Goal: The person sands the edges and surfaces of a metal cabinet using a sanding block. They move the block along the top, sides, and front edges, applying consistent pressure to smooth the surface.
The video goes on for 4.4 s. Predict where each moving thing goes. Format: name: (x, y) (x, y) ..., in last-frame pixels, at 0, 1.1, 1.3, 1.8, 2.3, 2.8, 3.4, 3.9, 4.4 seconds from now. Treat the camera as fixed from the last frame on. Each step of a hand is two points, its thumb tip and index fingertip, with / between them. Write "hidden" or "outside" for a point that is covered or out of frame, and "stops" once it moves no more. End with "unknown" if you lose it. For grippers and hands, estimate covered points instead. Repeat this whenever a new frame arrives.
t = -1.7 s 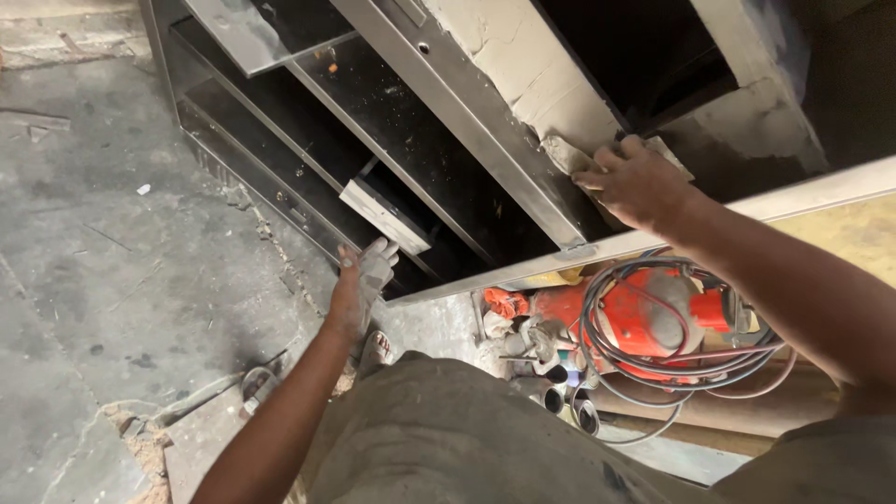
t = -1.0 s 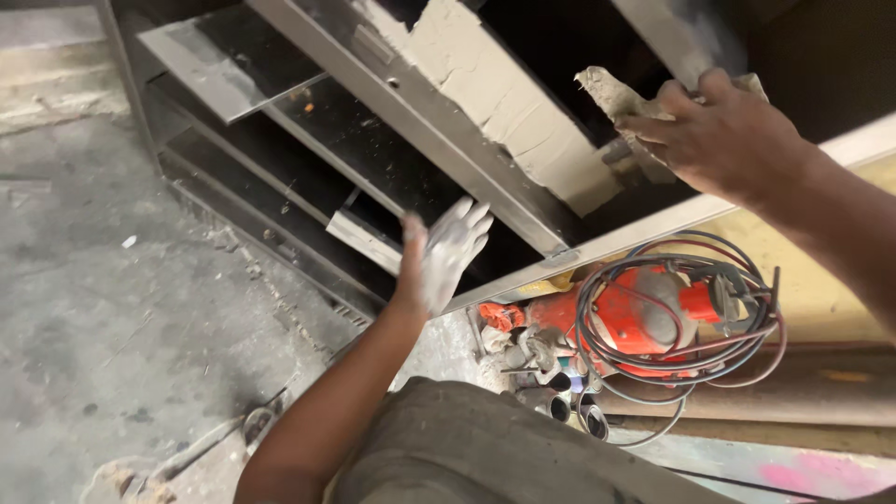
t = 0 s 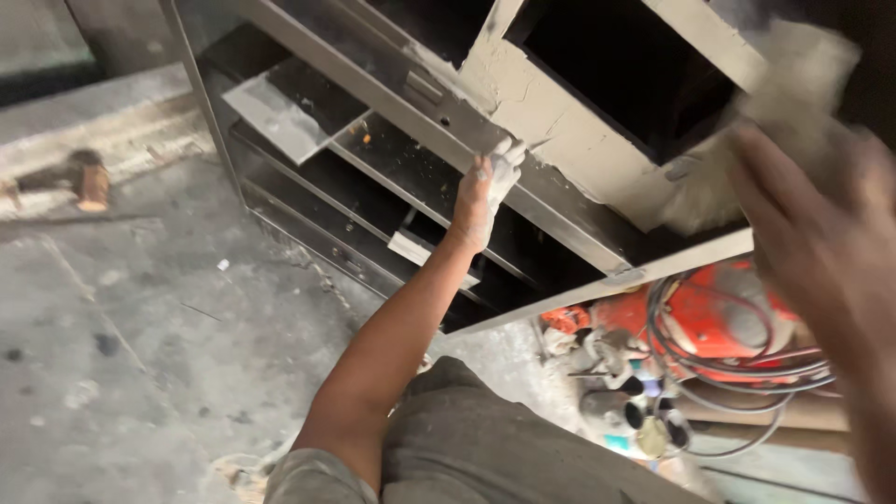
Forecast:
wide metal putty scraper: (763, 133) (446, 219) (383, 203) (474, 188) (459, 149) (459, 146) (535, 74) (529, 215) (567, 184)
left hand: (482, 148)/(512, 131) (427, 139)/(485, 231) (397, 103)/(464, 183) outside outside/(309, 31) outside/(294, 10) outside/(289, 40) (265, 39)/(342, 85) (243, 50)/(326, 98)
right hand: (766, 235)/(735, 175) (416, 266)/(454, 215) (364, 250)/(387, 196) (479, 210)/(467, 177) (491, 155)/(469, 132) (493, 151)/(472, 131) (563, 113)/(538, 86) (558, 225)/(538, 208) (613, 206)/(588, 188)

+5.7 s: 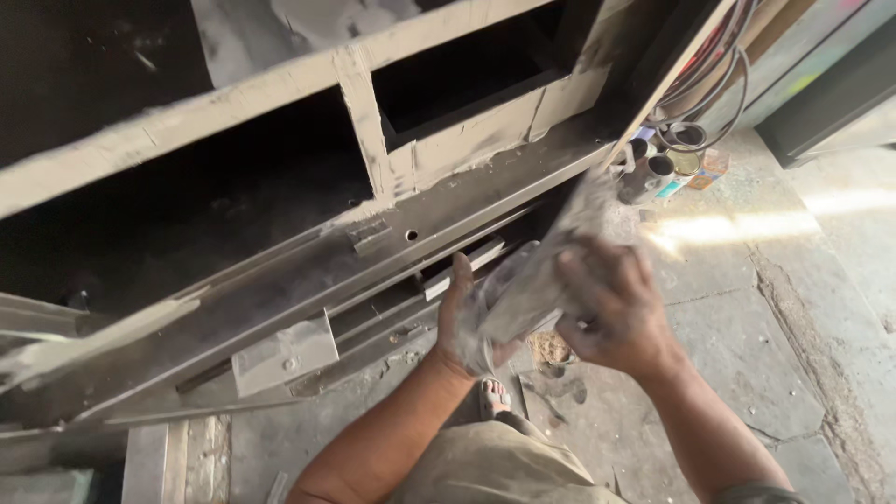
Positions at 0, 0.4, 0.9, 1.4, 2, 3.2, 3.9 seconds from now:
wide metal putty scraper: (557, 269) (483, 332) (623, 74) (471, 178) (540, 355) (548, 390) (605, 90)
left hand: (448, 250)/(534, 248) (374, 209)/(476, 173) (328, 335)/(411, 315) (314, 339)/(374, 303) (495, 256)/(529, 234) (403, 332)/(408, 249) (376, 392)/(361, 333)
right hand: (572, 318)/(561, 264) (510, 344)/(486, 315) (609, 82)/(596, 87) (491, 212)/(474, 200) (575, 374)/(528, 361) (604, 368)/(546, 363) (667, 141)/(632, 144)

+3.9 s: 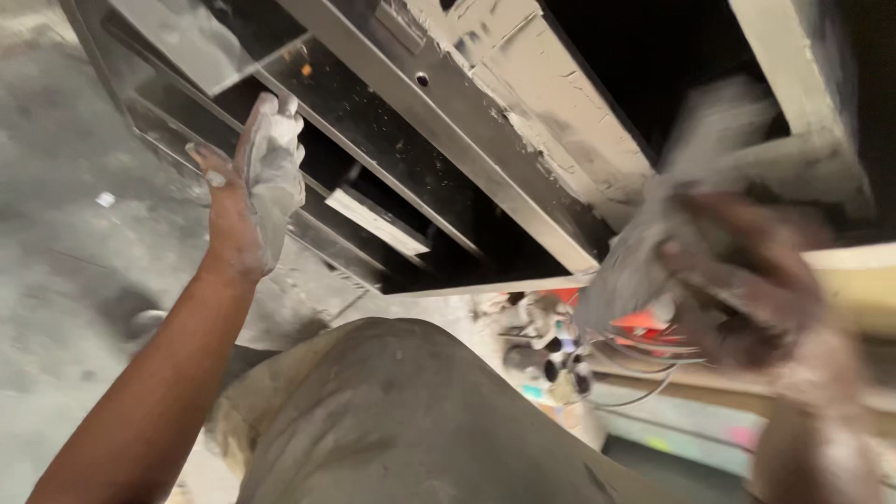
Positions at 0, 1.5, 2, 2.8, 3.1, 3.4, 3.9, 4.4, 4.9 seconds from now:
wide metal putty scraper: (679, 217) (618, 49) outside (353, 299) (397, 287) (454, 216) (351, 215) (640, 267) (563, 180)
left hand: (208, 155)/(275, 115) (334, 216)/(391, 204) (321, 203)/(383, 192) (365, 198)/(407, 235) (353, 204)/(367, 201) (328, 135)/(422, 152) outside/(505, 27) outside/(329, 19) outside/(245, 29)
right hand: (656, 308)/(639, 276) (621, 111)/(573, 83) (590, 64)/(530, 43) (369, 323)/(349, 280) (416, 339)/(396, 274) (445, 285)/(467, 224) (383, 255)/(376, 192) (662, 265)/(646, 252) (570, 185)/(547, 183)

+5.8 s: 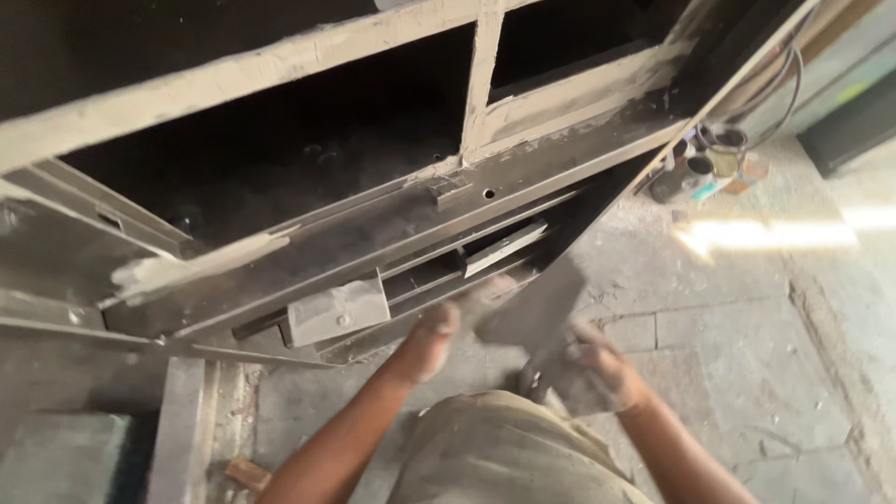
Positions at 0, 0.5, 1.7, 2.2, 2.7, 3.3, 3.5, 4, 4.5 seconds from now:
wide metal putty scraper: (549, 333) (619, 267) (497, 284) (429, 340) (478, 328) (509, 372) (502, 351) (509, 300) (593, 278)
left hand: (443, 308)/(496, 277) (489, 229)/(552, 191) (451, 326)/(439, 306) (452, 350)/(451, 347) (464, 359)/(467, 348) (522, 398)/(516, 383) (516, 374)/(516, 376) (512, 327)/(511, 337) (564, 302)/(566, 295)
right hand: (575, 347)/(541, 319) (644, 303)/(621, 255) (530, 291)/(477, 309) (459, 182)/(420, 126) (548, 252)/(492, 216) (411, 163)/(372, 189) (440, 149)/(393, 184) (576, 97)/(526, 132) (679, 216)/(686, 151)

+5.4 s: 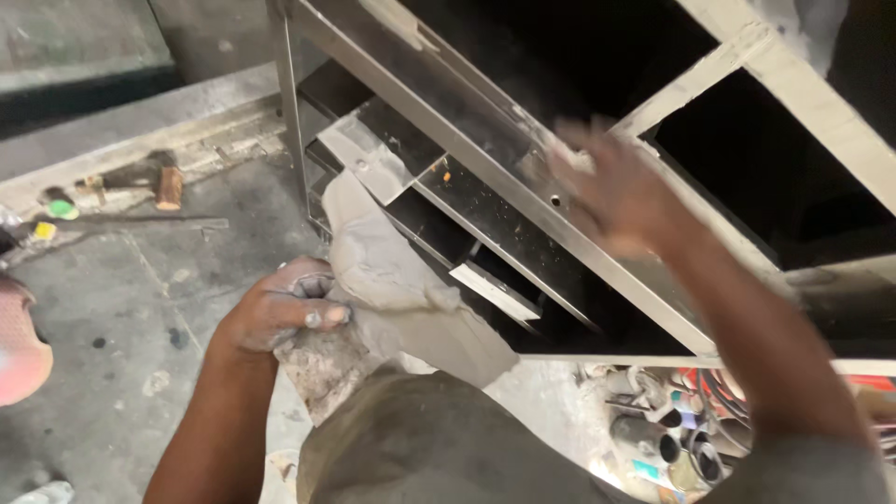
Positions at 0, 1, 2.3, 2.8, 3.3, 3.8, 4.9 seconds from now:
wide metal putty scraper: (381, 311) (565, 372) (416, 256) (378, 195) (380, 176) (415, 175) (496, 322)
left hand: (330, 315)/(349, 311) (531, 376)/(542, 360) (396, 224)/(425, 219) (357, 154)/(377, 172) (359, 140)/(385, 140) (395, 136)/(413, 161) (483, 274)/(499, 296)
right hand: (567, 205)/(529, 155) (770, 305)/(703, 279) (624, 329)/(710, 338) (670, 330)/(710, 340) (578, 269)/(611, 278) (533, 236)/(603, 248) (537, 304)/(642, 299)

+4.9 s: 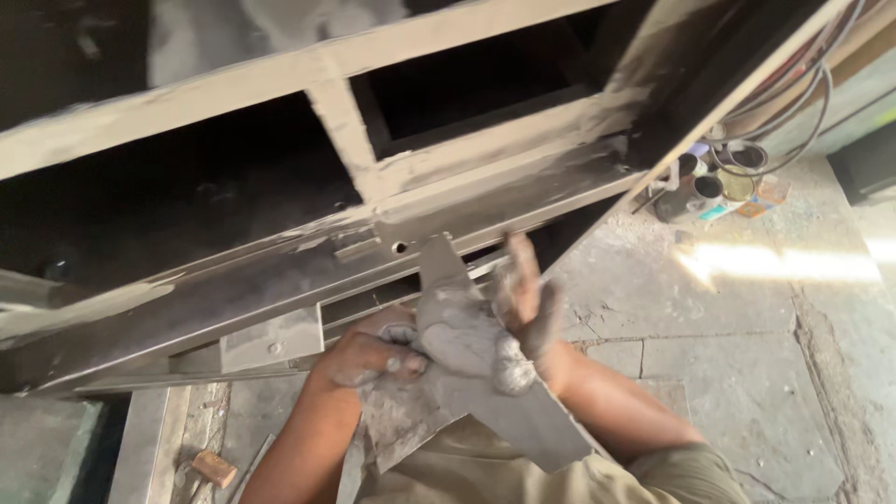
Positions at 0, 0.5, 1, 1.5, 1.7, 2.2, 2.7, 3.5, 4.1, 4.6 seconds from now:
wide metal putty scraper: (462, 378) (348, 373) (285, 394) (295, 373) (298, 371) (322, 374) (261, 386) (300, 380) (440, 317) (464, 353)
left hand: (410, 365)/(443, 352) (298, 379)/(326, 350) (242, 401)/(266, 372) (252, 384)/(272, 351) (257, 382)/(282, 366) (283, 380)/(301, 357) (223, 394)/(236, 377) (245, 384)/(273, 359) (414, 352)/(413, 341) (425, 387)/(417, 377)
right hand: (464, 352)/(514, 281) (596, 170)/(661, 129) (538, 172)/(598, 147) (588, 179)/(658, 150) (590, 161)/(657, 133) (585, 166)/(650, 136) (417, 249)/(466, 205) (356, 377)/(340, 320) (531, 269)/(554, 185) (539, 305)/(554, 228)

